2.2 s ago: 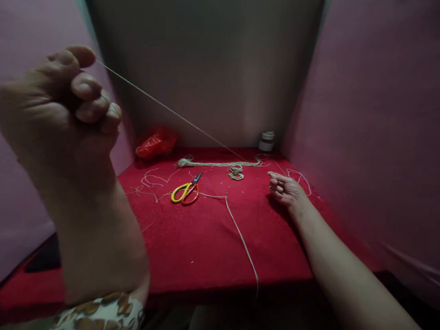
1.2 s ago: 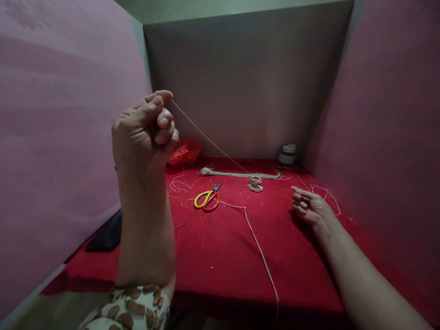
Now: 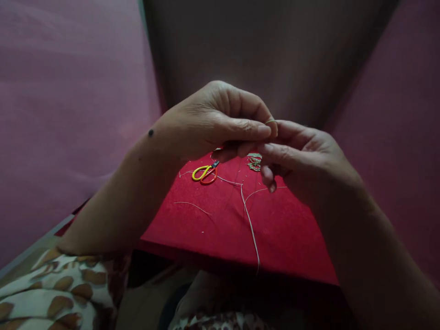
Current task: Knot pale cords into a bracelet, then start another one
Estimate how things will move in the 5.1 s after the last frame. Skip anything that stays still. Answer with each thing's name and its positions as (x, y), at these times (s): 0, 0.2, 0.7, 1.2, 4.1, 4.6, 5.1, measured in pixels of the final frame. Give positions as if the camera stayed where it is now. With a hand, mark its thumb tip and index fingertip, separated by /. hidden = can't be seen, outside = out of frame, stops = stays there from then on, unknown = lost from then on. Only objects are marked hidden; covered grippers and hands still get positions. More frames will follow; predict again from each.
long thin pale cord: (273, 133) (272, 127) (287, 123) (263, 103) outside outside (298, 114)
left hand: (272, 132)/(280, 138) (269, 129)/(274, 133) (277, 146)/(278, 147) (295, 82)/(296, 89) unknown
right hand: (261, 151)/(255, 138) (273, 133)/(280, 149) (307, 109)/(310, 125) (287, 136)/(287, 142) (371, 127)/(358, 132) (392, 141)/(375, 144) outside/(435, 237)

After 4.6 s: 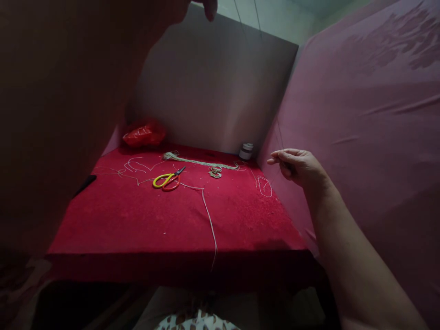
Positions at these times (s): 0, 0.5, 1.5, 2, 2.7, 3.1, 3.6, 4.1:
long thin pale cord: (261, 35) (238, 136) (221, 223) (219, 220) (223, 236) (239, 200) (237, 198) (209, 177)
right hand: (278, 154)/(274, 156) (302, 202)/(298, 202) (236, 279)/(232, 286) (227, 267)/(221, 269) (252, 280)/(249, 287) (288, 267)/(285, 262) (249, 187)/(245, 180) (210, 174)/(208, 181)

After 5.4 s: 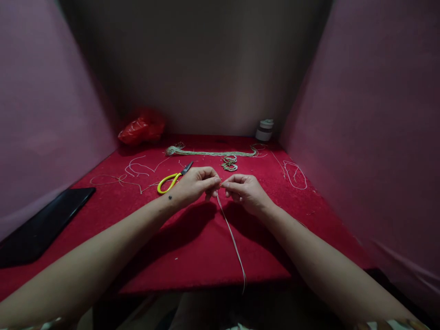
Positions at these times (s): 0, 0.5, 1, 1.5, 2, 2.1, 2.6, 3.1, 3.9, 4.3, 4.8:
long thin pale cord: (221, 185) (233, 178) (222, 193) (220, 193) (219, 192) (219, 192) (224, 193) stops
left hand: (221, 180)/(219, 186) (218, 189)/(210, 198) (219, 197)/(217, 204) (217, 197)/(215, 200) (217, 193)/(213, 200) (216, 192)/(213, 199) (214, 194)/(212, 197) (215, 194)/(213, 196) (211, 194)/(209, 195) (217, 190)/(212, 192) (215, 188)/(215, 183)
right hand: (224, 184)/(225, 189) (242, 175)/(244, 180) (227, 194)/(228, 198) (222, 194)/(225, 198) (220, 194)/(225, 198) (220, 194)/(225, 198) (229, 193)/(233, 197) (230, 193)/(234, 194) (227, 194)/(230, 195) stops

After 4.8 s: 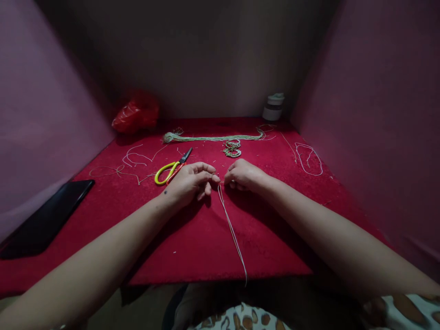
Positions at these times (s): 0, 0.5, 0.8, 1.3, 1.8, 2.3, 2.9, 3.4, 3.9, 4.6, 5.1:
long thin pale cord: (223, 182) (222, 181) (222, 182) (224, 182) (225, 184) (224, 184) (230, 184) (237, 187) (245, 183) (254, 159) (264, 165)
left hand: (214, 178)/(214, 172) (221, 180)/(217, 175) (221, 181)/(215, 178) (222, 183)/(222, 182) (223, 185)/(227, 182) (221, 185)/(224, 186) stops
right hand: (226, 182)/(229, 185) (226, 182)/(229, 184) (226, 183)/(230, 185) (226, 183)/(229, 186) (227, 185)/(231, 187) (227, 185)/(230, 187) (238, 183)/(239, 188) (251, 189)/(251, 191) (252, 178)/(252, 178) (273, 133)/(272, 140) (225, 181)/(225, 184)

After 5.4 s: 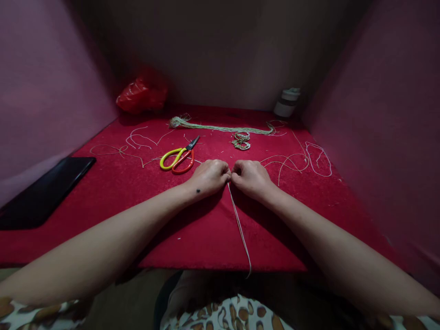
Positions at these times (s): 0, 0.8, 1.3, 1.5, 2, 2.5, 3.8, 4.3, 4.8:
long thin pale cord: (274, 160) (274, 160) (274, 161) (273, 161) (274, 164) (276, 165) (274, 178) (233, 177) (232, 176)
right hand: (234, 173)/(233, 176) (234, 177)/(231, 173) (232, 177)/(230, 176) (231, 176)/(230, 175) (239, 171)/(240, 168) (239, 170)/(237, 169) unknown

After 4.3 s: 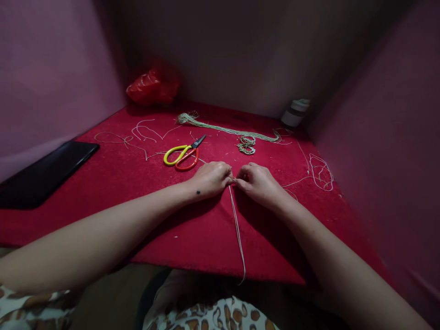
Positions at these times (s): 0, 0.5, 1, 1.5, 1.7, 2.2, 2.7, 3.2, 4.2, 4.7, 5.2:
long thin pale cord: (235, 181) (234, 179) (235, 178) (236, 174) (241, 171) (241, 174) (240, 174) (243, 174) (248, 175) (267, 164) (260, 172)
left hand: (231, 179)/(228, 182) (229, 180)/(229, 180) (230, 193)/(227, 196) (226, 194)/(224, 199) (226, 195)/(223, 200) (225, 195)/(222, 200) (224, 195)/(222, 200) (235, 192)/(234, 193) (238, 177)/(233, 179) (238, 177)/(233, 181) (235, 174)/(236, 172)
right hand: (236, 179)/(237, 182) (236, 180)/(239, 183) (238, 178)/(241, 180) (240, 174)/(243, 176) (248, 173)/(250, 175) (251, 174)/(251, 176) (251, 174)/(249, 177) (252, 175)/(255, 180) (257, 175)/(254, 178) (294, 153)/(287, 153) (282, 156)/(279, 151)

